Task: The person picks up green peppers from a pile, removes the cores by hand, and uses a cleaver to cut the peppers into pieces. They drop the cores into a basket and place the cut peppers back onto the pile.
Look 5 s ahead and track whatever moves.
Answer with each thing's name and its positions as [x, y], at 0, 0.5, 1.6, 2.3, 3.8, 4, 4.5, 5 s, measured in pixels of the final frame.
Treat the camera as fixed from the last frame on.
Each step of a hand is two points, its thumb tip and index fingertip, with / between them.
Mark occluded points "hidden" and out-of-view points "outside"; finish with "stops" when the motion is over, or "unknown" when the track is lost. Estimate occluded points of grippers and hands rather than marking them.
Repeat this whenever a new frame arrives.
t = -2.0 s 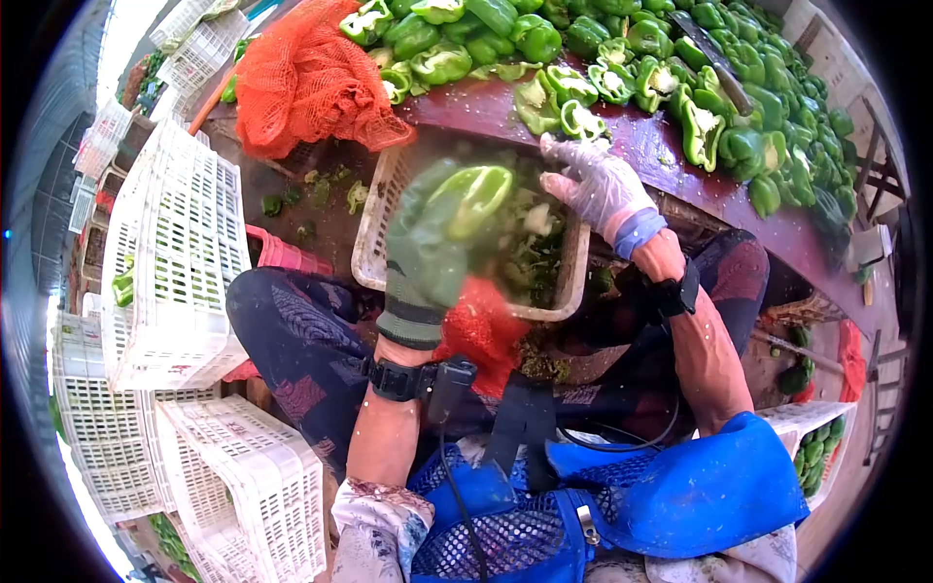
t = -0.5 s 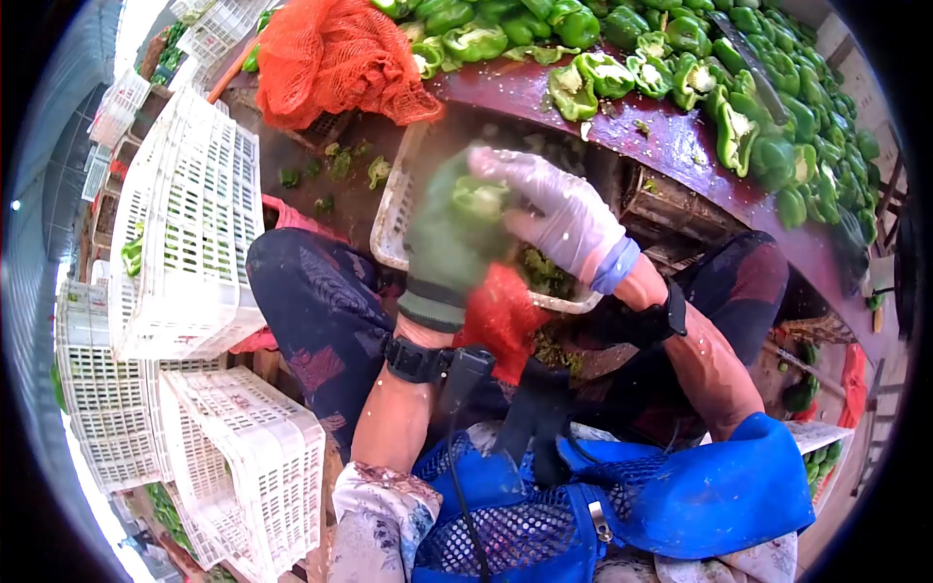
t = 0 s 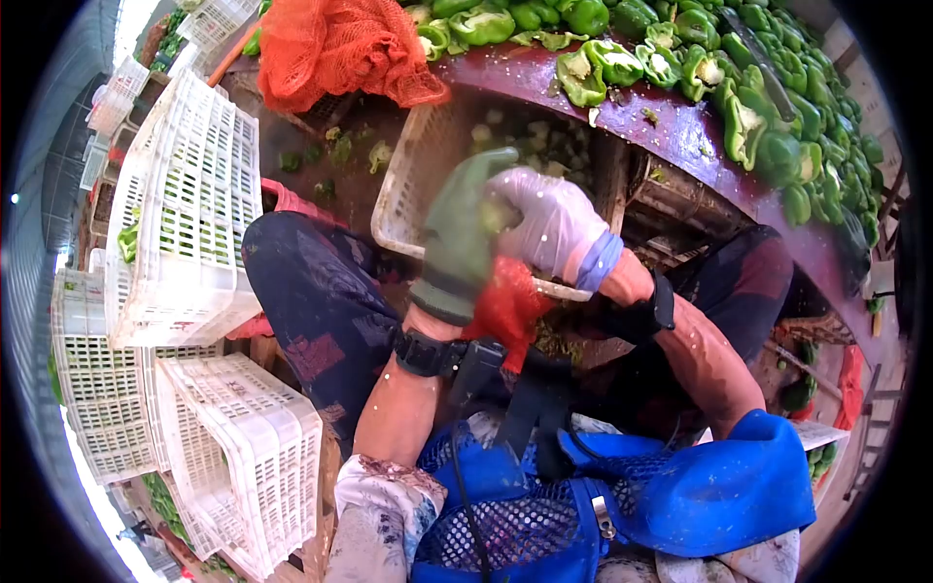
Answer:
green pepper half: [497, 216] [511, 190] [463, 165] [199, 117] hidden hidden hidden hidden
green pepper half: [580, 79] [580, 79] [580, 79] [566, 78] [470, 188] [480, 178] [499, 161] [497, 160]
left hand: [504, 195]/[506, 154] [500, 187]/[512, 168] [497, 190]/[498, 162] [247, 141]/[233, 93] [454, 180]/[466, 145] [463, 175]/[475, 142] [419, 166]/[432, 135] [474, 167]/[479, 140]
right hand: [501, 229]/[493, 195] [505, 210]/[492, 187] [551, 188]/[557, 150] [583, 89]/[588, 97] [546, 162]/[552, 144] [491, 208]/[497, 197] [536, 199]/[507, 173] [559, 173]/[548, 160]

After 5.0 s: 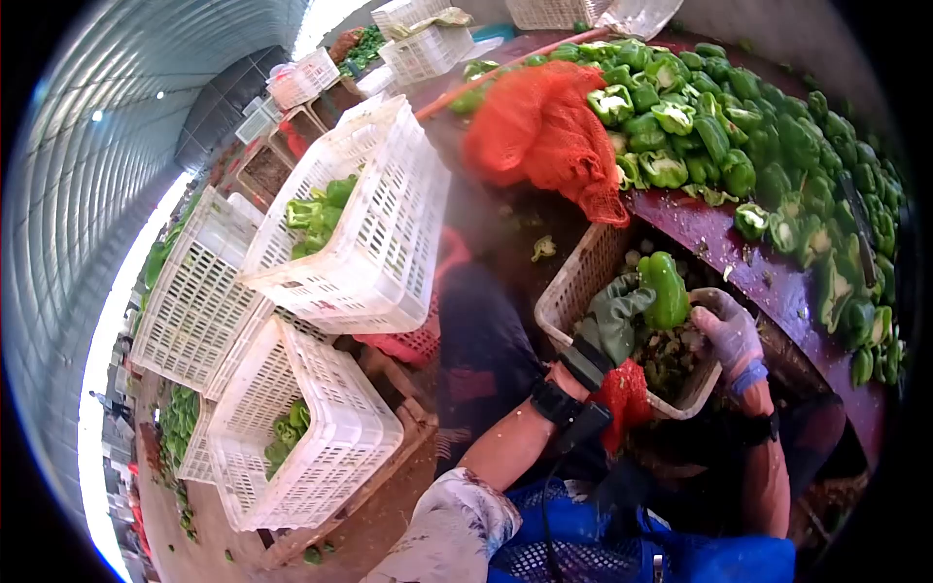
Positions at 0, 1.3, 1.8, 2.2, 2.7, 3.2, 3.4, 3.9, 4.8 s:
cleaver with wooden handle: [857, 226] [857, 207] [745, 231] [728, 236] [738, 232] [723, 234] [729, 228] [714, 239] [788, 192]
green pepper half: [662, 290] [728, 238] [722, 247] [720, 252] [693, 224] [718, 246] [706, 253] [701, 244] [693, 187]
left hand: [645, 291]/[653, 272] [683, 229]/[680, 209] [701, 231]/[690, 220] [704, 223]/[697, 213] [673, 212]/[663, 200] [698, 255]/[702, 249] [696, 274]/[696, 271] [691, 255]/[686, 250] [670, 196]/[665, 190]
right hand: [697, 311]/[691, 299] [864, 246]/[869, 237] [770, 300]/[778, 274] [748, 292]/[757, 265] [756, 292]/[768, 269] [746, 294]/[757, 270] [751, 291]/[761, 268] [741, 293]/[746, 264] [802, 260]/[813, 244]

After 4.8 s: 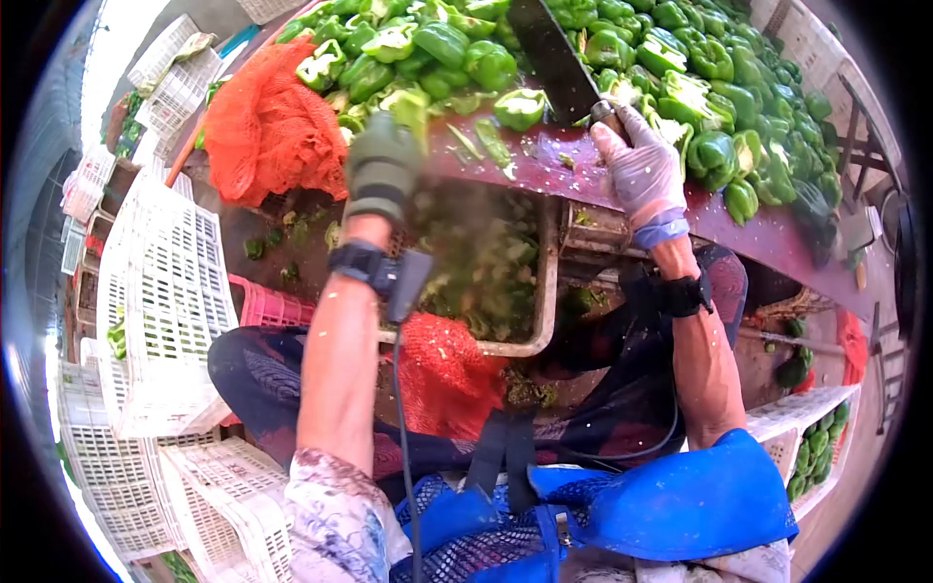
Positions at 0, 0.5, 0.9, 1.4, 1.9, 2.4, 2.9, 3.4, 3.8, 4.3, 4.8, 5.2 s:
cleaver with wooden handle: [554, 58] [633, 47] [670, 60] stops
green pepper half: [520, 108] [520, 108] [524, 102] [484, 155] [427, 236] [430, 288] [433, 287] [436, 295] [430, 287] [400, 257] [409, 269] [417, 279]
left hand: [398, 132]/[392, 128] [116, 247]/[132, 222] [524, 114]/[497, 92] [506, 150]/[507, 91] [417, 220]/[440, 185] [421, 245]/[438, 222] [429, 257]/[431, 227] [433, 267]/[439, 240] [441, 275]/[437, 245] [359, 236]/[375, 205] [360, 228]/[401, 205] [388, 258]/[408, 243]
right hand: [595, 128]/[607, 102] [659, 93]/[667, 82] [615, 90]/[613, 71] [514, 146]/[518, 127] [431, 279]/[444, 234] [427, 307]/[430, 273] [431, 300]/[434, 273] [440, 312]/[440, 285] [440, 304]/[443, 286] [432, 250]/[443, 232] [462, 235]/[430, 186] [418, 274]/[431, 206]

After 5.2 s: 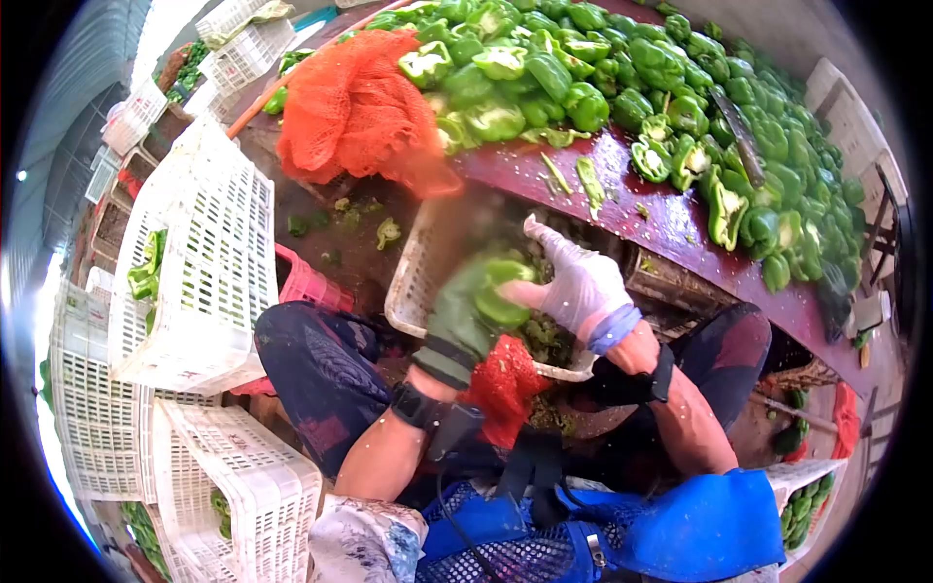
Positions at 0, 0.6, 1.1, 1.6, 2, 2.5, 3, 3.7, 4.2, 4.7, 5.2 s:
orange mesh bag: [357, 117] [357, 117] [335, 79] [334, 77] [341, 86] [369, 98] [338, 109] [382, 232] stops
large green pepper piece: hidden hidden hidden hidden hidden hidden hidden [447, 58] [532, 218] [564, 227] [543, 259]
left hand: [487, 265]/[505, 255] [384, 113]/[340, 86] [319, 68]/[312, 68] [403, 71]/[387, 75] [444, 97]/[417, 84] [524, 112]/[508, 74] [417, 32]/[396, 18] [460, 74]/[441, 47] [536, 248]/[511, 157] [517, 225]/[530, 203] [506, 247]/[526, 229]
right hand: [516, 286]/[536, 226] [545, 290]/[546, 245] [557, 307]/[551, 251] [561, 316]/[553, 268] [562, 288]/[559, 247] [516, 98]/[500, 49] [518, 169]/[497, 115] [518, 148]/[517, 103] [558, 258]/[558, 219] [605, 219]/[563, 214] [576, 249]/[562, 211]

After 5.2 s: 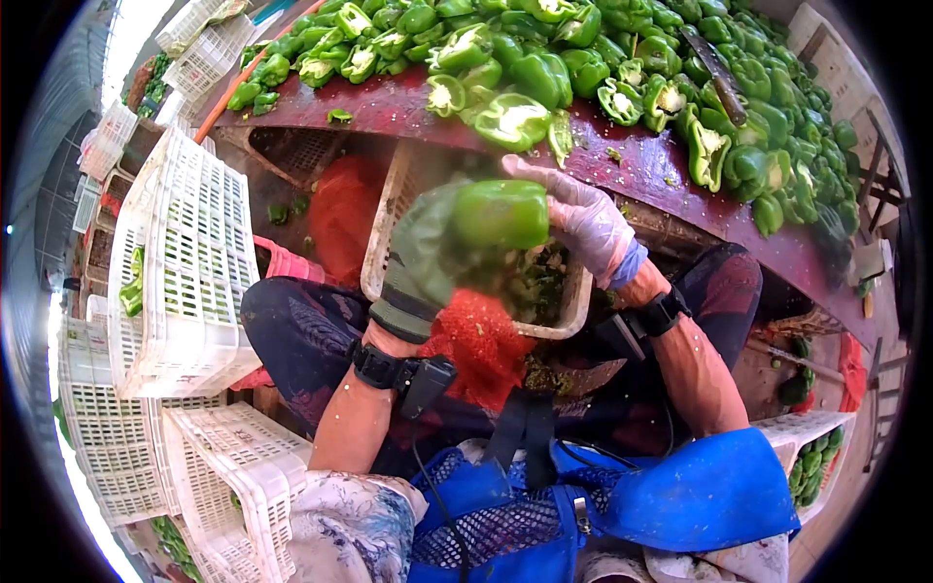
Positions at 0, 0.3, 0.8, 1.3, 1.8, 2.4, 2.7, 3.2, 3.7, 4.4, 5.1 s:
cleaver with wooden handle: [711, 70] [711, 70] [711, 70] [711, 70] [713, 60] [776, 64] [685, 140] [410, 341] [428, 334] [507, 145] [496, 206]
large green pepper piece: [500, 214] [488, 210] [487, 214] [483, 226] [469, 238] [460, 240] [451, 239] [447, 231] [454, 233] [469, 270] [469, 302]
left hand: [457, 206]/[479, 186] [425, 192]/[456, 172] [423, 177]/[479, 160] [432, 181]/[494, 181] [426, 198]/[488, 196] [423, 213]/[479, 203] [419, 209]/[471, 205] [415, 274]/[453, 267] [426, 287]/[458, 281] [484, 250]/[513, 242] [501, 306]/[509, 287]
right hand: [533, 200]/[517, 162] [523, 210]/[511, 161] [527, 224]/[523, 186] [550, 235]/[555, 208] [723, 102]/[744, 81] [767, 97]/[749, 77] [600, 242]/[605, 216] [526, 336]/[529, 312] [540, 320]/[548, 303] [553, 297]/[556, 297] [579, 319]/[587, 337]

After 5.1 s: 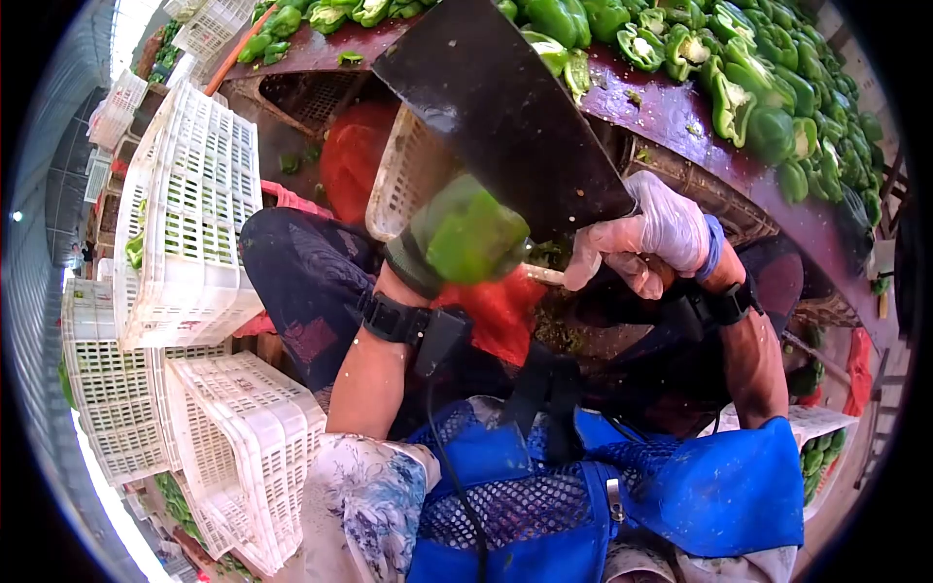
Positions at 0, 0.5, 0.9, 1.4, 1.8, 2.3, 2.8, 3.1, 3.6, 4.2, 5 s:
cleaver with wooden handle: [503, 124] [543, 94] [695, 19] [675, 22] stops
large green pepper piece: [474, 233] [474, 204] [476, 189] [492, 161] [491, 166] [489, 188] [499, 210] [474, 199] [482, 208] [512, 161] hidden
left hand: [508, 239]/[517, 219] [500, 202]/[519, 198] [466, 143]/[506, 159] [462, 134]/[494, 125] [478, 138]/[506, 141] [501, 189]/[484, 145] [514, 214]/[507, 181] [475, 186]/[480, 173] [468, 180]/[483, 171] [508, 154]/[467, 113] [108, 191]/[102, 188]
right hand: [591, 246]/[600, 271] [579, 213]/[582, 236] [671, 48]/[708, 41] [528, 178]/[524, 130] [526, 205]/[504, 161] [511, 210]/[508, 186] [512, 240]/[523, 233] [498, 222]/[511, 210] [497, 203]/[503, 179] [532, 174]/[530, 160] [634, 103]/[641, 98]

